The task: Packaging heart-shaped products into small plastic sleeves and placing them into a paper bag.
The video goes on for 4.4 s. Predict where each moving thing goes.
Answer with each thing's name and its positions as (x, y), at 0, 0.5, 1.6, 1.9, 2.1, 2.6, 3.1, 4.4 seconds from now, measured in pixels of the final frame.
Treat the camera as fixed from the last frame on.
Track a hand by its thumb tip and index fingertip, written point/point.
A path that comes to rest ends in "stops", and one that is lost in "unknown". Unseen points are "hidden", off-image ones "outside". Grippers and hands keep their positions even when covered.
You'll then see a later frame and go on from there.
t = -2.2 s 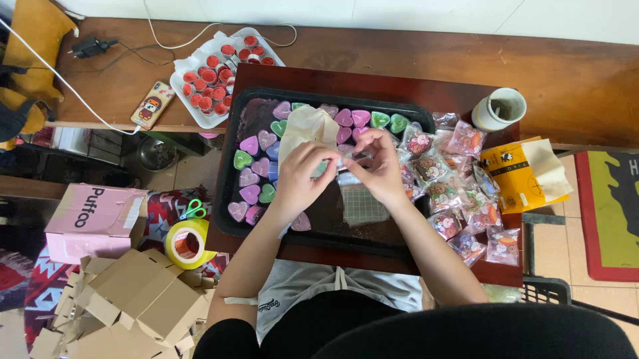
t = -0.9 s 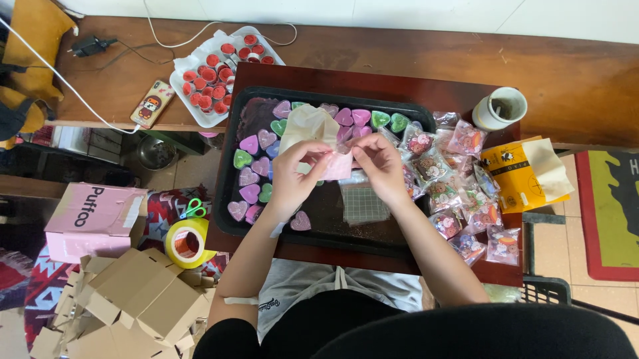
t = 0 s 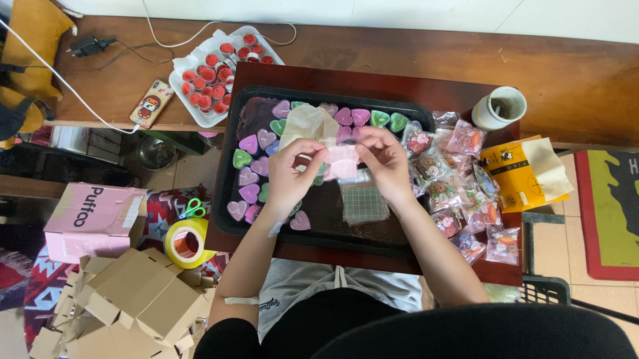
pink packaged heart candle: (341, 162) (344, 165) (342, 168) (373, 148) (434, 138) (473, 167) (482, 178) (477, 181)
right hand: (358, 150)/(358, 134) (360, 155)/(358, 160) (359, 161)/(362, 137) (389, 149)/(398, 121) (441, 139)/(452, 125) (471, 182)/(474, 175) (475, 193)/(476, 180) (369, 190)/(370, 175)

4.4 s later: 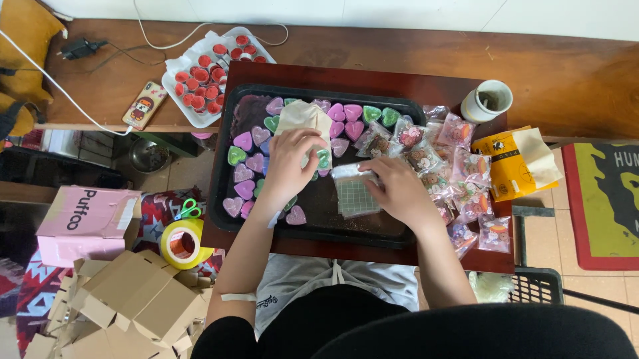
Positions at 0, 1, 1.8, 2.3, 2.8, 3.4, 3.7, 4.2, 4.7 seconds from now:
cream paper tissue: (304, 121) (304, 121) (308, 135) (302, 129) (303, 132) (313, 133) (310, 139) (310, 141) (313, 146)
lilac heart candle: (296, 216) (296, 216) (292, 218) (307, 173) (316, 141) (315, 142) (320, 146) (320, 147) (323, 150)
left hand: (315, 154)/(321, 148) (332, 163)/(333, 158) (300, 141)/(294, 122) (285, 133)/(279, 118) (294, 138)/(302, 124) (309, 148)/(313, 133) (314, 157)/(312, 135) stops
right hand: (366, 183)/(366, 169) (353, 174)/(355, 162) (292, 234)/(290, 203) (302, 182)/(304, 165) (320, 150)/(318, 127) (320, 152)/(320, 130) (320, 157)/(317, 134) stops

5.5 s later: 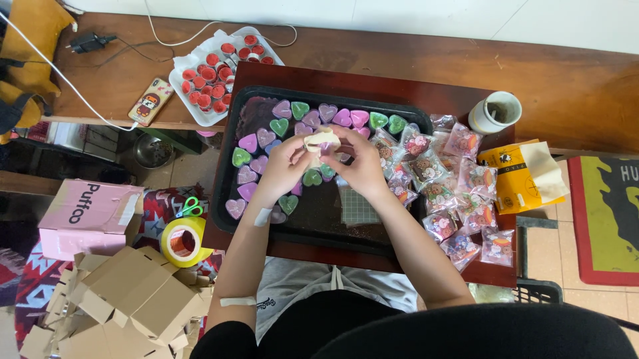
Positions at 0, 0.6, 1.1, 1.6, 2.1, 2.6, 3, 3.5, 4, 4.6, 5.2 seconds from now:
cream paper tissue: (319, 144) (322, 146) (321, 143) (321, 139) (322, 135) (328, 137) (326, 141) (335, 146) (334, 147) (334, 147) (327, 146)
lilac heart candle: (326, 148) (328, 148) (327, 146) (325, 149) (320, 144) (318, 139) (329, 141) (337, 145) (334, 148) stops
left hand: (314, 153)/(319, 138) (319, 155)/(324, 134) (320, 154)/(322, 132) (331, 160)/(323, 129) (325, 154)/(317, 126) (324, 153)/(315, 118) (321, 149)/(319, 127) (321, 148)/(325, 139) (323, 156)/(322, 139) (320, 147)/(321, 136) (342, 170)/(331, 134)
right hand: (323, 158)/(330, 126) (326, 156)/(327, 129) (327, 157)/(331, 127) (332, 155)/(334, 132) (329, 154)/(330, 136) (332, 149)/(334, 137) (328, 154)/(335, 127) (325, 156)/(336, 136) (320, 164)/(330, 136) (323, 160)/(335, 141) (328, 164)/(335, 126)

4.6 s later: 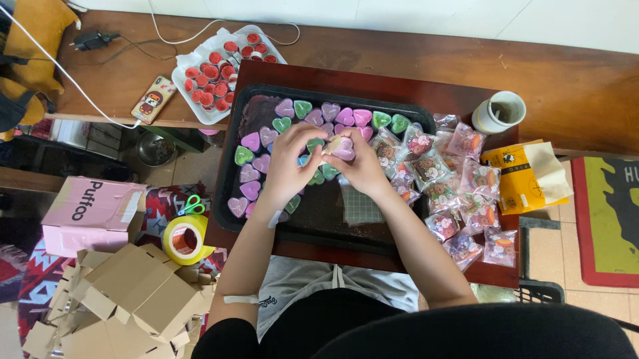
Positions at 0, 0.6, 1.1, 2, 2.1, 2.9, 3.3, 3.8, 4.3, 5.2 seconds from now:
cream paper tissue: (335, 147) (328, 146) (329, 152) (339, 129) stops
lilac heart candle: (342, 150) (339, 151) (335, 151) (342, 165) (346, 170) (356, 184) (358, 186) (347, 169) (339, 154) (354, 151)
clear cartoon-printed plastic sleeve: hidden hidden hidden (364, 198) (364, 198) (371, 167) (375, 157) (393, 130) (371, 146) (356, 157)
left hand: (321, 147)/(322, 136) (343, 170)/(333, 134) (336, 166)/(334, 142) (345, 174)/(344, 156) (345, 176)/(347, 161) (359, 193)/(357, 173) (363, 198)/(360, 176) (350, 175)/(346, 159) (342, 167)/(335, 140) (344, 170)/(335, 132)
right hand: (324, 160)/(336, 141) (329, 164)/(336, 126) (331, 169)/(330, 123) (371, 189)/(364, 182) (372, 178)/(364, 165) (372, 168)/(366, 149) (379, 153)/(381, 140) (408, 128)/(398, 125) (376, 146)/(390, 119) (351, 171)/(353, 140)

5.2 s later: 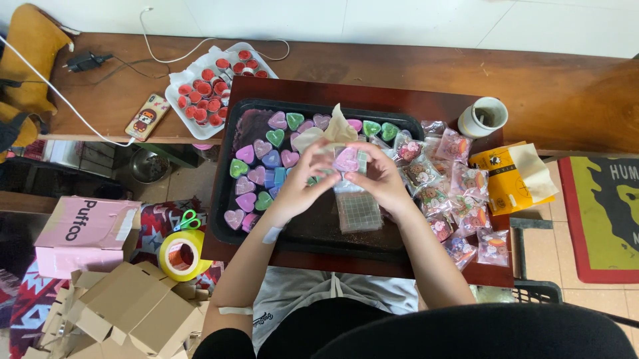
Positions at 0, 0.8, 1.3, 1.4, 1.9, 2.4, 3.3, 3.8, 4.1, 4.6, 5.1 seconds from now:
lilac heart candle: (346, 160) (358, 150) (348, 155) (350, 156) (344, 162) (340, 165) (340, 166) (340, 165) (336, 168) (335, 173) (348, 157)
clear cartoon-printed plastic sleeve: (348, 165) (343, 173) (332, 182) (330, 185) (326, 189) (324, 194) (323, 196) (320, 200) (319, 197) (317, 199) (320, 194)
left hand: (338, 178)/(327, 142) (323, 165)/(310, 137) (319, 162)/(312, 133) (323, 164)/(316, 136) (324, 167)/(318, 139) (324, 164)/(316, 145) (323, 161)/(320, 133) (321, 160)/(314, 128) (318, 160)/(307, 131) (319, 159)/(306, 134) (321, 160)/(308, 140)
right hand: (345, 178)/(345, 149) (357, 164)/(362, 137) (351, 166)/(347, 145) (353, 166)/(346, 145) (348, 171)/(340, 151) (348, 169)/(337, 154) (346, 173)/(335, 157) (353, 161)/(333, 158) (346, 167)/(330, 158) (344, 177)/(329, 162) (359, 154)/(338, 150)

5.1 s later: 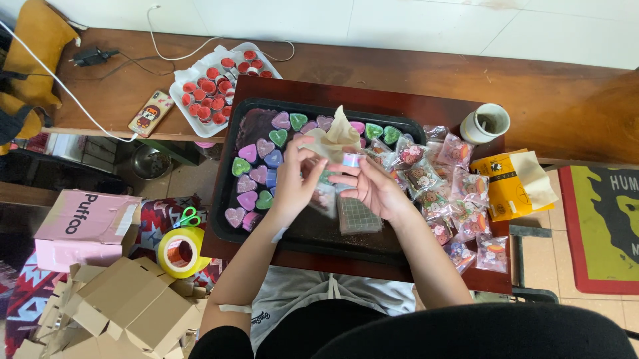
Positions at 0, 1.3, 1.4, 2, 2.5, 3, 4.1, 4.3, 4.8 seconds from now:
lilac heart candle: (351, 159) (335, 180) (336, 182) (329, 189) (328, 183) (339, 163) (345, 173) (342, 173) (333, 184)
clear cartoon-printed plastic sleeve: (323, 195) (315, 208) (315, 209) (323, 201) (324, 196) (339, 170) (344, 174) (341, 173) (330, 186)
left hand: (324, 161)/(313, 141) (326, 168)/(318, 145) (327, 169)/(319, 145) (329, 168)/(324, 146) (326, 163)/(318, 135) (333, 173)/(331, 149) (335, 177)/(330, 168) (332, 174)/(329, 167) (329, 175)/(331, 167)
right hand: (363, 157)/(341, 152) (344, 183)/(330, 163) (348, 185)/(330, 169) (341, 185)/(324, 171) (337, 192)/(328, 170) (351, 173)/(348, 151) (359, 165)/(358, 158) (355, 171)/(351, 159) (347, 183)/(342, 175)

